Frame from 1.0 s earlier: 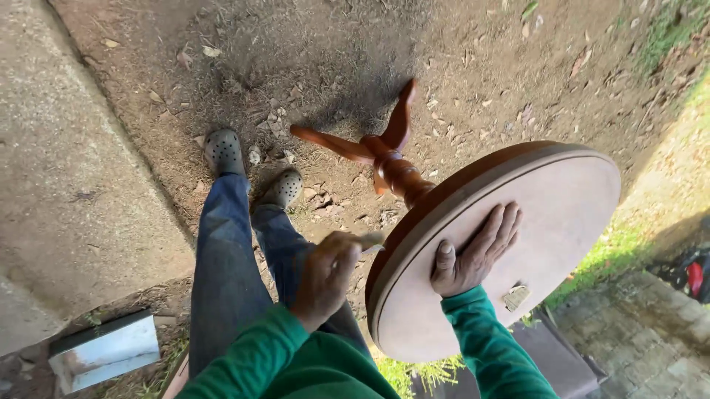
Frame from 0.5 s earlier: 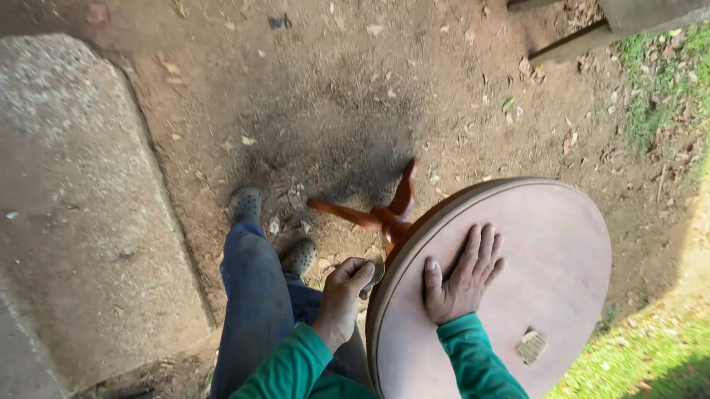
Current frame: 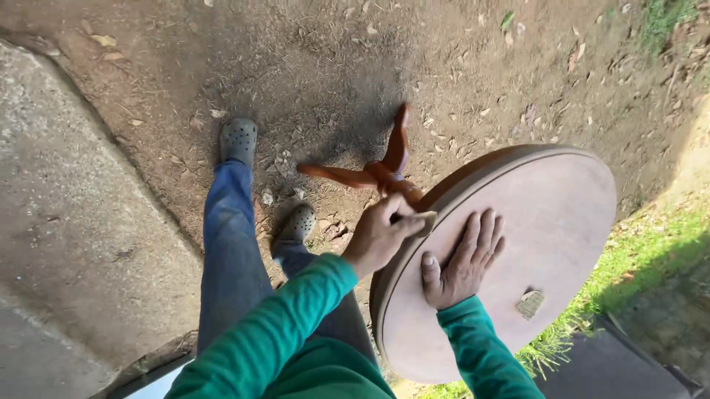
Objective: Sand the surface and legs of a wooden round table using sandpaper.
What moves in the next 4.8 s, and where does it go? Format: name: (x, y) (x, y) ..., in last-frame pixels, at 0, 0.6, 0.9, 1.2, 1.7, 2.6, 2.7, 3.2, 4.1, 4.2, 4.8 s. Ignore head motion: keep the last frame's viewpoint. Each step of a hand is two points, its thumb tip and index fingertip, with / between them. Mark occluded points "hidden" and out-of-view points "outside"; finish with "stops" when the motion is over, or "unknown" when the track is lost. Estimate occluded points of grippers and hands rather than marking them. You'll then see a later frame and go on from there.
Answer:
small folded piece of sandpaper: (426, 222) (426, 230) (409, 248) (405, 240) (421, 226) (428, 238) (406, 262) (430, 236) (484, 189) (458, 199) (482, 179)
left hand: (424, 220)/(414, 222) (430, 225)/(413, 223) (408, 245)/(394, 247) (407, 238)/(397, 242) (426, 215)/(412, 220) (423, 232)/(410, 236) (409, 259)/(393, 263) (435, 229)/(423, 228) (487, 177)/(472, 180) (464, 193)/(447, 200) (491, 172)/(474, 182)
right hand: (419, 257)/(475, 214) (420, 258)/(476, 214) (419, 259)/(476, 214) (418, 259)/(476, 215) (418, 258)/(476, 214) (419, 259)/(476, 214) (419, 258)/(477, 212) (419, 256)/(477, 212) (419, 263)/(474, 218) (417, 262)/(473, 219) (480, 196)/(532, 181)

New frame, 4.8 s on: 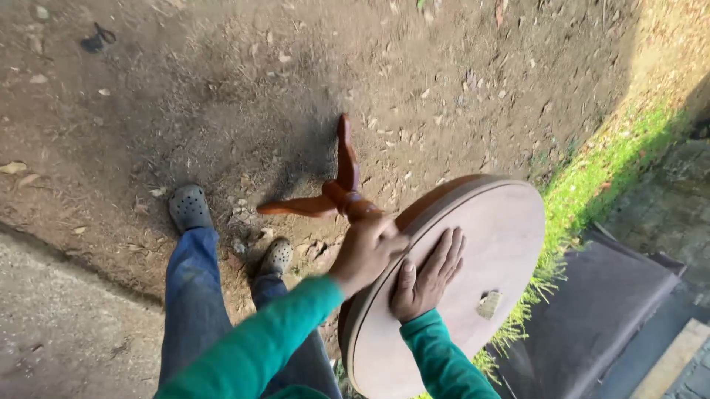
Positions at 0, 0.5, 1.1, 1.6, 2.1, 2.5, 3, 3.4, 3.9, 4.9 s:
small folded piece of sandpaper: (402, 244) (432, 228) (384, 276) (393, 262) (435, 222) (442, 216) (475, 198) (470, 198) (498, 192) (446, 214)
left hand: (408, 237)/(396, 246) (430, 213)/(421, 219) (383, 270)/(371, 275) (397, 253)/(381, 256) (440, 216)/(420, 217) (444, 210)/(430, 208) (476, 193)/(464, 189) (474, 195)/(461, 196) (499, 189)/(489, 186) (448, 212)/(440, 207)
right hand: (403, 262)/(449, 230) (404, 267)/(449, 233) (402, 267)/(449, 233) (408, 266)/(450, 236) (407, 271)/(451, 241) (403, 267)/(445, 238) (403, 269)/(445, 240) (467, 225)/(504, 212) stops

